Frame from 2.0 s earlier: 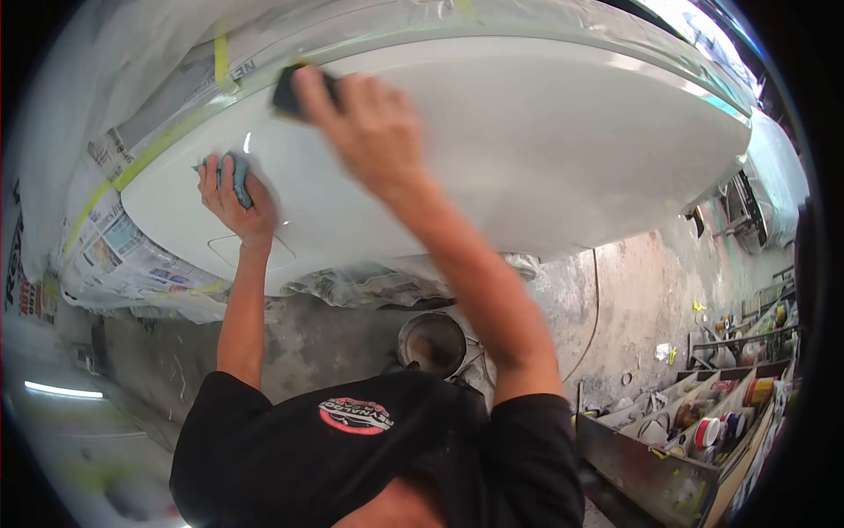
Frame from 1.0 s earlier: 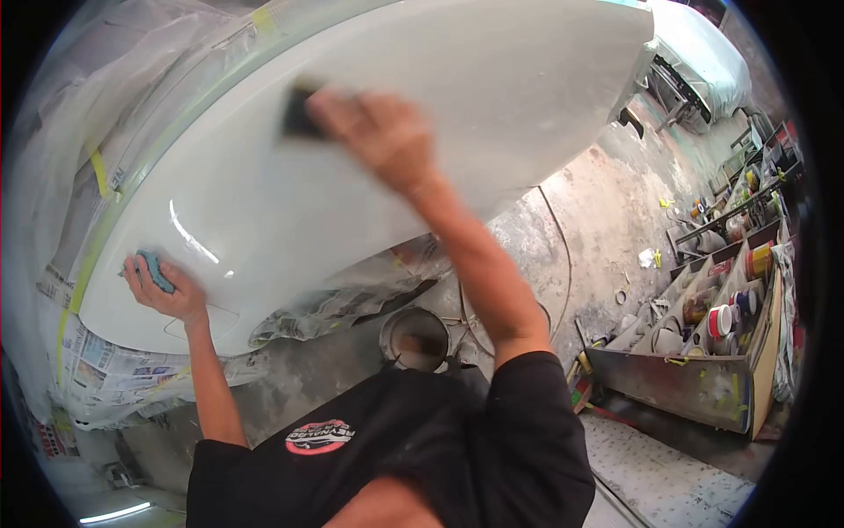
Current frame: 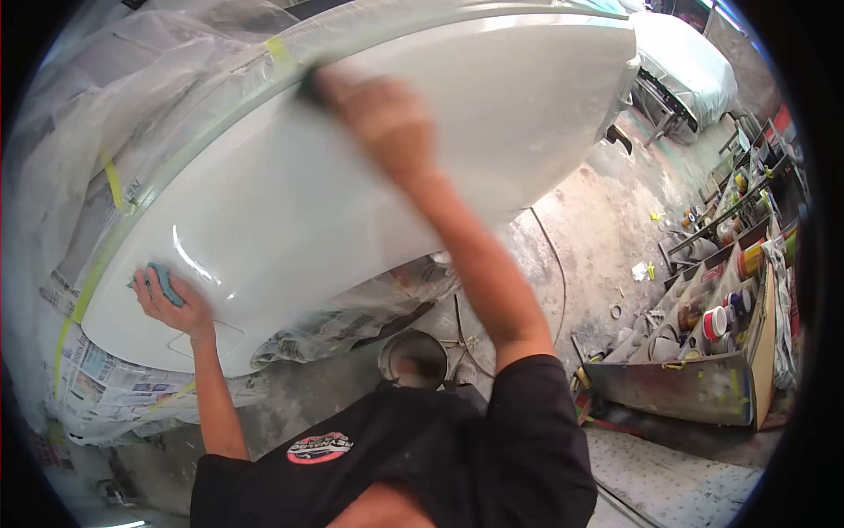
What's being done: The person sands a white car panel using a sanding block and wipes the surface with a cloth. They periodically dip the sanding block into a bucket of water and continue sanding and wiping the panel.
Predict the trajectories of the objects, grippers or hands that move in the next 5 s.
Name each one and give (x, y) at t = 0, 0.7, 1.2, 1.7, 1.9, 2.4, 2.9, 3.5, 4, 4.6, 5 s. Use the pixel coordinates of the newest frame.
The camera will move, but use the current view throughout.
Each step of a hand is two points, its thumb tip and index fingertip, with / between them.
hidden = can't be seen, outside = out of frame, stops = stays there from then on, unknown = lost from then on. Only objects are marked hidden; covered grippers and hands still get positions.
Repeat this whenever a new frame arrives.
black sanding block: (320, 88) (543, 399) (525, 431) (417, 371) (403, 354) (409, 388) hidden hidden (441, 340) (500, 462) (499, 463)
blue cloth: (162, 284) (365, 74) (380, 262) (393, 371) (381, 363) (394, 388) (415, 356) (408, 343) (398, 323) (312, 130) (481, 38)
left hand: (171, 275)/(150, 266) (373, 95)/(380, 68) (525, 260)/(525, 251) (398, 379)/(422, 359) (390, 369)/(399, 343) (410, 374)/(406, 367) (416, 360)/(414, 349) (414, 355)/(410, 349) (390, 327)/(388, 317) (299, 151)/(319, 111) (456, 43)/(459, 22)
right hand: (367, 101)/(352, 69) (541, 385)/(547, 386) (537, 409)/(529, 413) (449, 344)/(421, 357) (433, 356)/(421, 358) (406, 381)/(420, 377) (419, 361)/(429, 365) (415, 358)/(417, 362) (432, 344)/(452, 335) (477, 460)/(498, 466) (487, 457)/(504, 464)

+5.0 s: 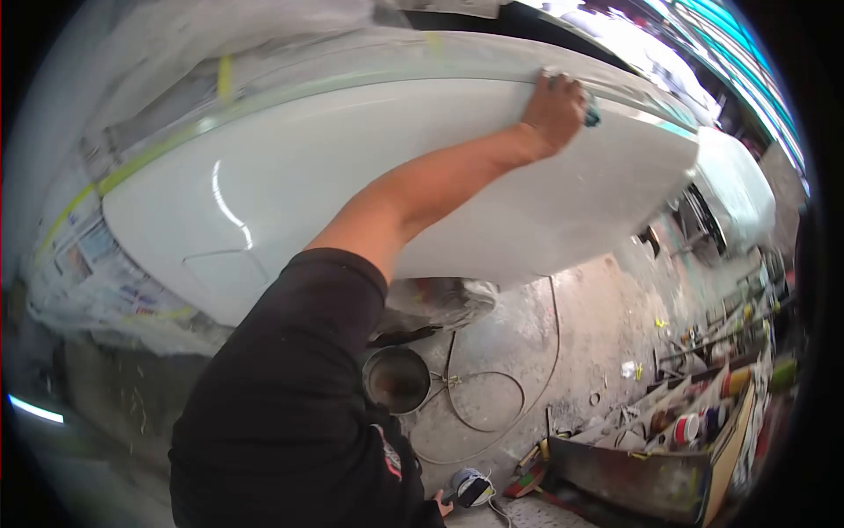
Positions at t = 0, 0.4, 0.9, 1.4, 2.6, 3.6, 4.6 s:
black sanding block: (447, 499) (465, 468) (421, 177) (545, 127) (556, 138) (602, 114) (520, 98)
blue cloth: (587, 112) (287, 117) (219, 161) (282, 145) stops
left hand: (566, 108)/(575, 92) (285, 138)/(277, 105) (208, 173)/(220, 145) (263, 155)/(290, 130) (256, 148)/(290, 130) (259, 153)/(290, 130) (259, 154)/(292, 129)
right hand: (438, 489)/(451, 501) (457, 458)/(476, 462) (410, 203)/(438, 176) (514, 131)/(556, 115) (554, 151)/(590, 140) (572, 114)/(600, 97) (497, 111)/(523, 77)

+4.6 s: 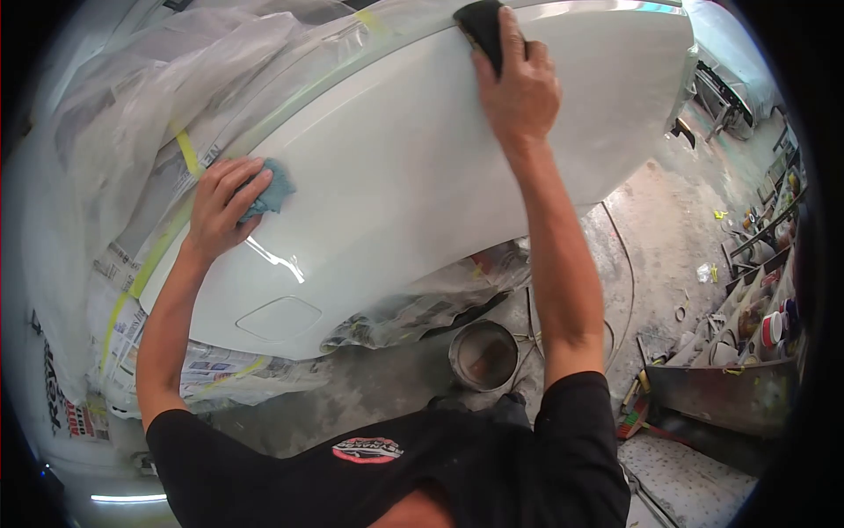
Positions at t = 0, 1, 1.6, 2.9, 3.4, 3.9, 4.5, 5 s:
black sanding block: (485, 34) (545, 49) (404, 94) (589, 36) (466, 82) (580, 18) (526, 59) (426, 141)
blue cloth: (269, 189) (267, 190) (270, 184) (561, 22) (312, 161) (270, 202) (282, 216) (273, 209)
left hand: (254, 207)/(268, 173) (253, 201)/(265, 170) (259, 198)/(269, 162) (557, 42)/(555, 13) (314, 153)/(280, 158) (284, 189)/(251, 208) stops
right hand: (470, 58)/(477, 11) (527, 73)/(543, 45) (449, 87)/(424, 50) (579, 57)/(604, 21) (488, 87)/(468, 58) (562, 36)/outside (528, 77)/(530, 47) (446, 155)/(415, 135)

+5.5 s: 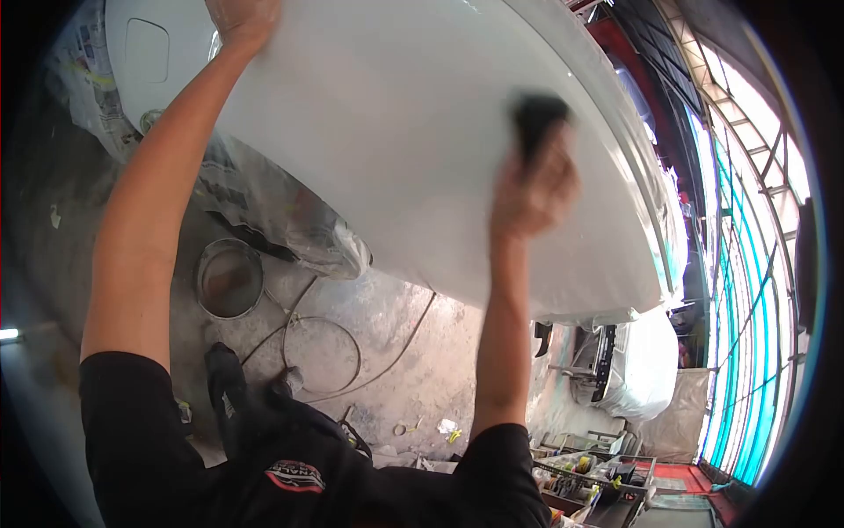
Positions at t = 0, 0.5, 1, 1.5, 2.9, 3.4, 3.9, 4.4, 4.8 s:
black sanding block: (537, 127) (513, 221) (552, 178) (605, 171) (505, 74) (445, 59) (565, 205) (527, 164) (511, 135)
blue cloth: outside outside outside outside outside outside outside stops
left hand: outside outside outside outside outside outside/(435, 0) outside/(452, 6) stops
right hand: (508, 140)/(536, 114) (516, 216)/(523, 205) (532, 179)/(561, 157) (565, 152)/(614, 139) (459, 67)/(523, 72) (433, 86)/(495, 81) (543, 183)/(585, 227) (504, 163)/(548, 183) (494, 143)/(545, 176)

